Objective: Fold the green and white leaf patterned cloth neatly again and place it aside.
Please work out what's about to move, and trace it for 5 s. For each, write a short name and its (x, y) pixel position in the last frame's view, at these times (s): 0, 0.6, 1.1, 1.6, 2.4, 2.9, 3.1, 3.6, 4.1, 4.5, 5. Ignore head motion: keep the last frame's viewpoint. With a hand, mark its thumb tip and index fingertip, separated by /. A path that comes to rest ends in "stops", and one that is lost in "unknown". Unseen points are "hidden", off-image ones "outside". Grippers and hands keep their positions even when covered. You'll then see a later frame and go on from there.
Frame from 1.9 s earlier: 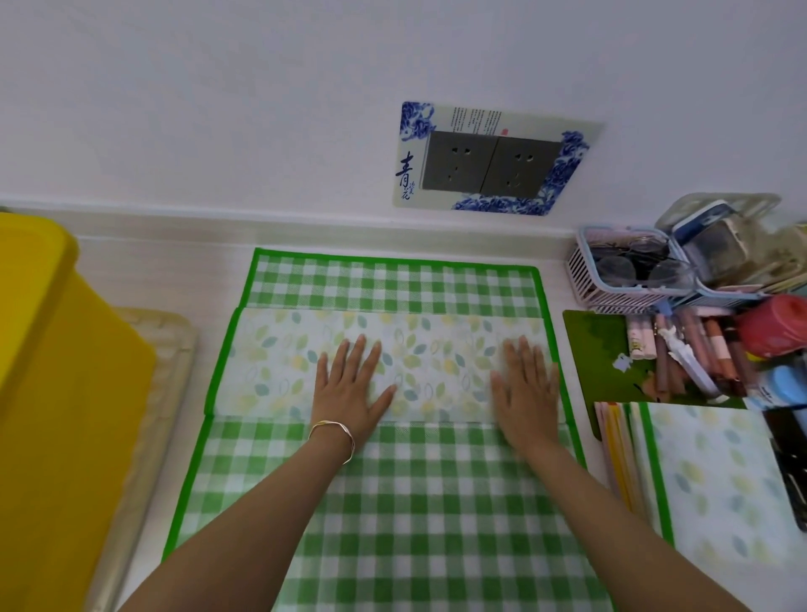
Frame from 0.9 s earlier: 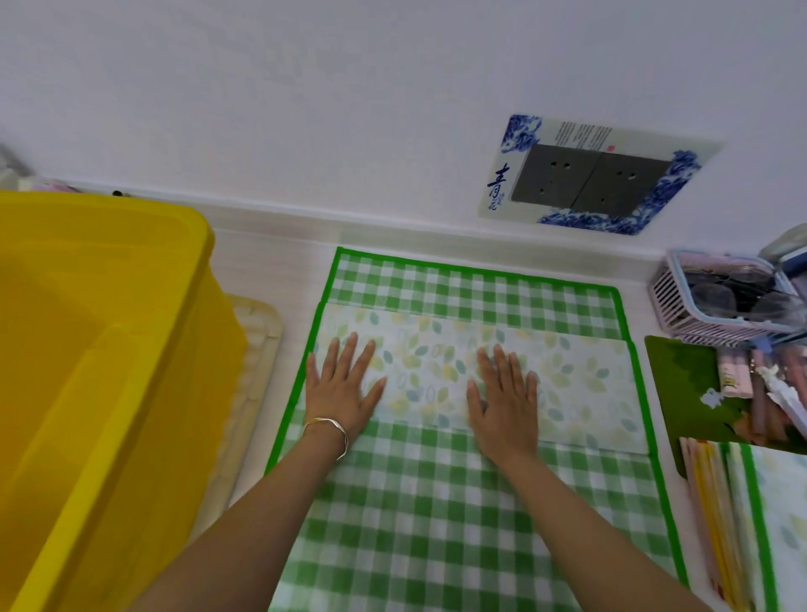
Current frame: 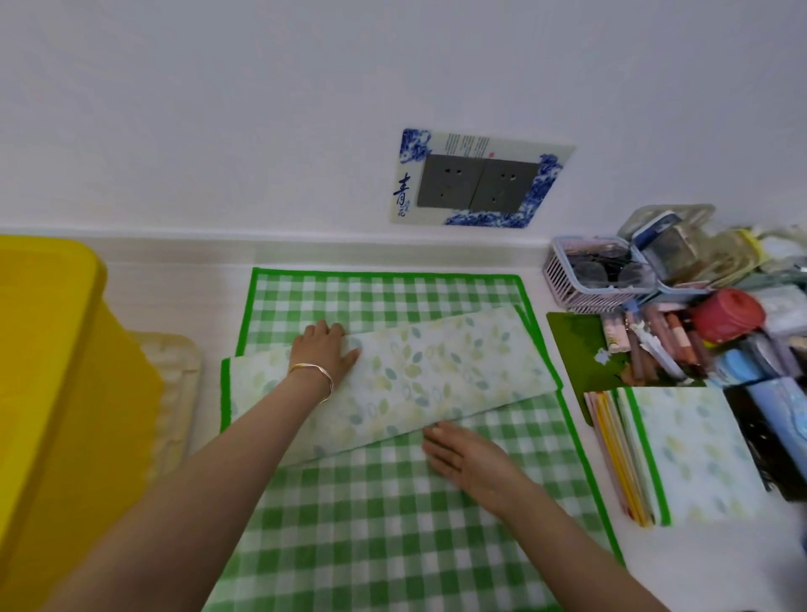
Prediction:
green and white leaf patterned cloth: (393, 379) (412, 432) (408, 414) (409, 418) (405, 392) (403, 366) (404, 365) stops
left hand: (358, 344)/(339, 329) (364, 442)/(348, 449) (370, 451)/(341, 448) (364, 583)/(362, 460) (371, 555)/(365, 456) (362, 437)/(348, 422) (361, 435)/(339, 413) (402, 431)/(393, 390) (391, 433)/(385, 390) (389, 434)/(386, 388) (405, 456)/(388, 391)
right hand: (430, 431)/(429, 426) (467, 422)/(470, 405) (460, 392)/(460, 377) (498, 479)/(454, 463) (462, 463)/(452, 465) (455, 410)/(465, 400) (457, 407)/(465, 398) (443, 412)/(462, 384) (433, 420)/(431, 379) (442, 429)/(438, 384) (455, 440)/(448, 418)

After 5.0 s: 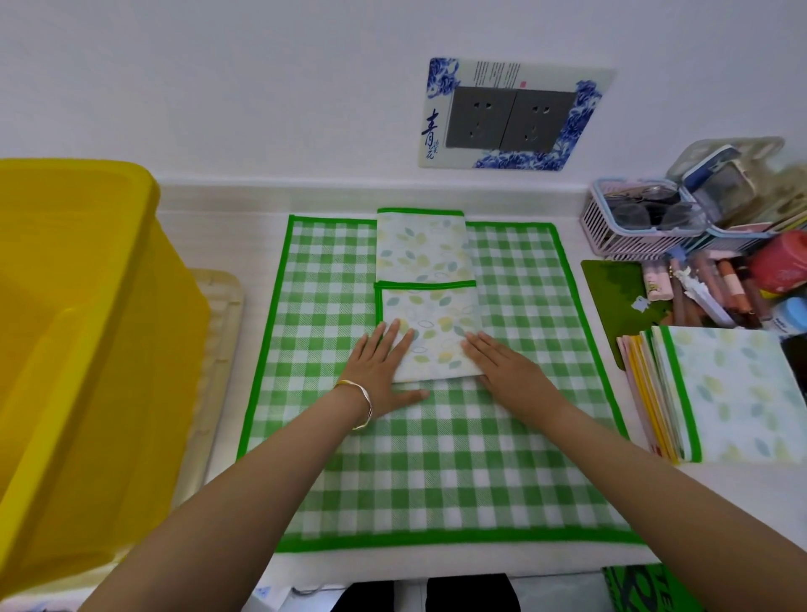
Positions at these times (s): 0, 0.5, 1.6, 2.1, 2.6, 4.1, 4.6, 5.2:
green and white leaf patterned cloth: (426, 297) (434, 337) (449, 309) (443, 312) (443, 310) (487, 335) (680, 346) (746, 398)
left hand: (427, 385)/(413, 327) (365, 382)/(420, 353) (394, 354)/(384, 356) (403, 342)/(387, 311) (416, 331)/(412, 296) (450, 304)/(443, 316) (622, 311)/(622, 319) (681, 376)/(656, 372)
right hand: (478, 374)/(473, 357) (490, 413)/(471, 393) (486, 349)/(488, 362) (484, 336)/(501, 334) (424, 311)/(426, 289) (521, 308)/(521, 307) (731, 332)/(714, 326) (785, 379)/(781, 368)

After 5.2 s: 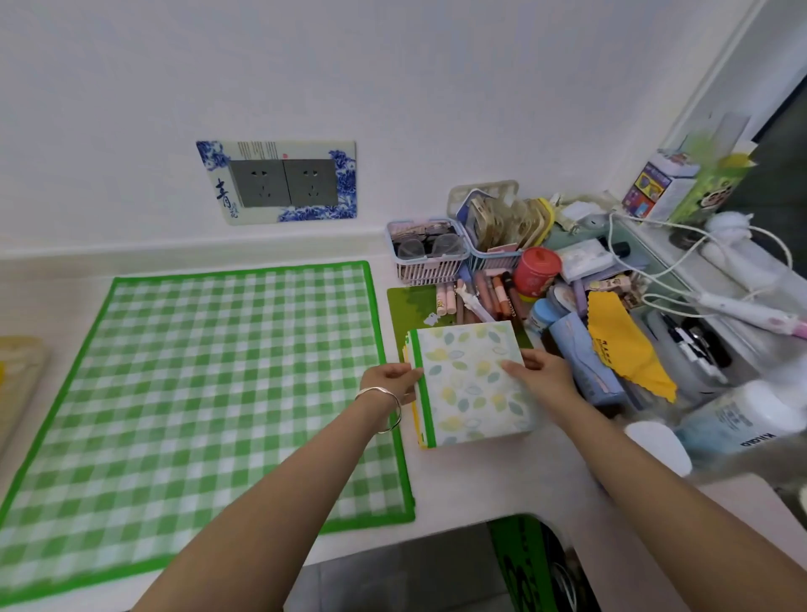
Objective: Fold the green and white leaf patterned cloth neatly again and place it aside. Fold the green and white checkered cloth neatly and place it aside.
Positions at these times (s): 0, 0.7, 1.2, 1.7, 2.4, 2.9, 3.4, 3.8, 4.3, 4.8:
green and white checkered cloth: (227, 394) (227, 394) (227, 394) (217, 392) (215, 393) (217, 385) (209, 376) (238, 359) (252, 353) (250, 348)
left hand: (421, 372)/(412, 372) (307, 405)/(282, 383) (149, 539)/(166, 462) (146, 554)/(164, 467) (141, 570)/(169, 475) (157, 530)/(163, 521) (138, 420)/(140, 423) (157, 366)/(169, 339) (195, 390)/(205, 364) (200, 390)/(202, 379)
right hand: (500, 363)/(508, 354) (393, 368)/(402, 324) (202, 537)/(212, 487) (206, 562)/(203, 526) (217, 553)/(218, 534) (220, 518)/(225, 512) (211, 427)/(209, 427) (236, 346)/(243, 348) (254, 343)/(258, 335) (221, 381)/(232, 356)

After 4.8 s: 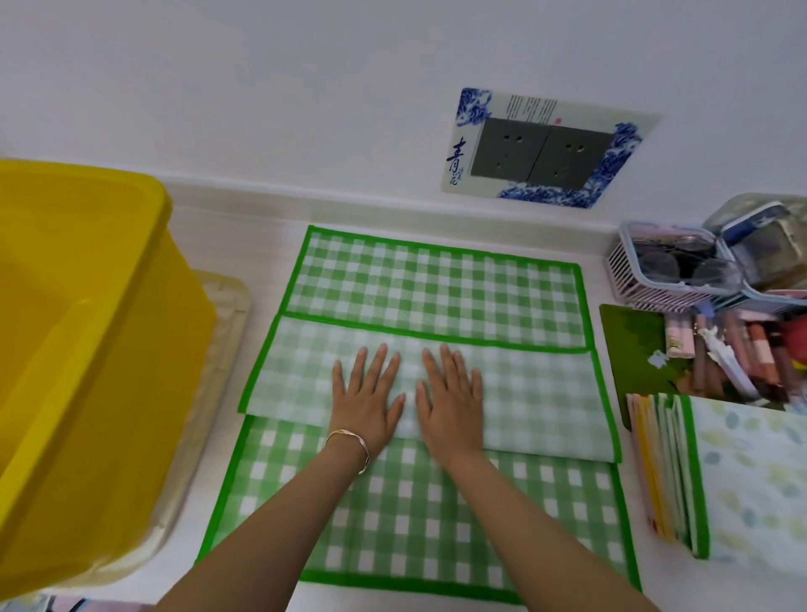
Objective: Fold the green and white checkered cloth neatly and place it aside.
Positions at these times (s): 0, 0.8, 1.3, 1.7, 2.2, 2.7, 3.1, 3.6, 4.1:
green and white checkered cloth: (435, 338) (431, 339) (432, 340) (434, 344) (433, 342) (434, 342) (439, 365) (445, 346) (439, 331)
left hand: (401, 387)/(389, 365) (413, 401)/(394, 350) (386, 389)/(374, 354) (324, 395)/(314, 347) (397, 457)/(398, 388) (390, 431)/(393, 387) (377, 401)/(342, 411) (397, 303)/(378, 281) (422, 343)/(409, 308)
right hand: (424, 382)/(428, 351) (469, 402)/(476, 362) (416, 392)/(427, 356) (417, 396)/(427, 358) (472, 452)/(462, 414) (505, 433)/(482, 413) (506, 426)/(496, 417) (510, 335)/(503, 322) (495, 295)/(488, 288)

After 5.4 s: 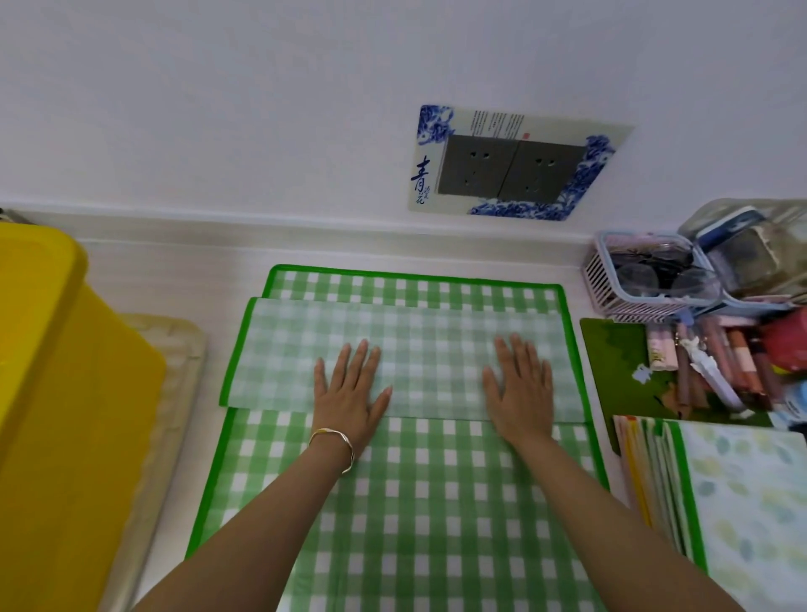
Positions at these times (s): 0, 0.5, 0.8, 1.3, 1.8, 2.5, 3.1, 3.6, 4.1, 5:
green and white checkered cloth: (409, 358) (407, 359) (408, 360) (411, 362) (408, 361) (396, 396) (430, 456) (424, 452) (422, 463) (425, 466)
left hand: (386, 380)/(370, 352) (381, 378)/(372, 348) (374, 383)/(372, 343) (297, 377)/(293, 338) (369, 331)/(356, 289) (348, 338)/(341, 341) (376, 468)/(336, 477) (374, 501)/(351, 471) outside/(377, 522) (318, 576)/(388, 523)
right hand: (489, 368)/(501, 335) (461, 355)/(470, 323) (400, 365)/(408, 335) (396, 364)/(406, 334) (428, 408)/(419, 409) (451, 422)/(445, 419) (484, 392)/(481, 394) (480, 410)/(484, 384) (516, 543)/(470, 523) (486, 564)/(456, 538)

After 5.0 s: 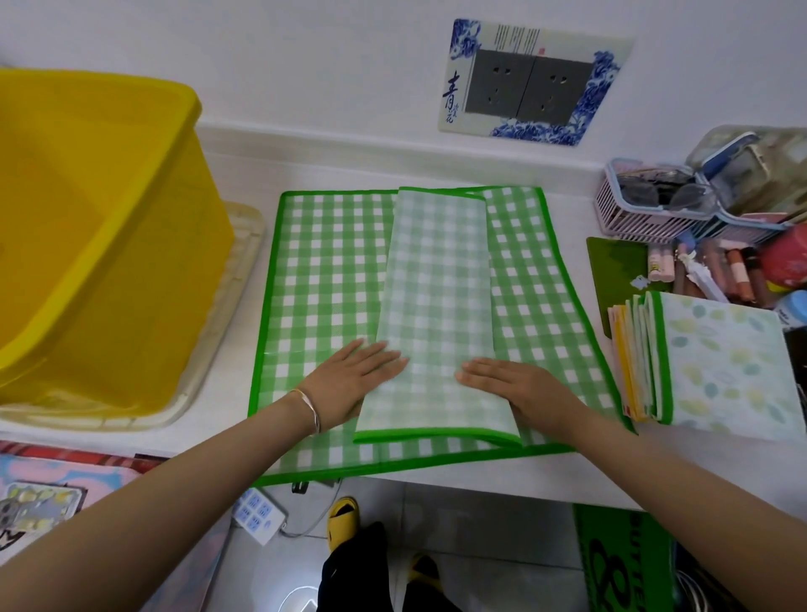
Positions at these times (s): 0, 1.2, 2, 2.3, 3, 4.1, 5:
green and white checkered cloth: (436, 315) (438, 277) (438, 274) (438, 274) (438, 272) (444, 340) (454, 277)
left hand: (343, 390)/(402, 358) (389, 332)/(373, 315) (414, 331)/(416, 298) (399, 330)/(399, 295) (418, 365)/(405, 299) (375, 382)/(412, 342) (404, 320)/(386, 329)
right hand: (482, 403)/(458, 372) (487, 331)/(493, 336) (446, 327)/(446, 296) (475, 330)/(474, 298) (496, 361)/(476, 332) (483, 395)/(470, 350) (492, 317)/(494, 332)

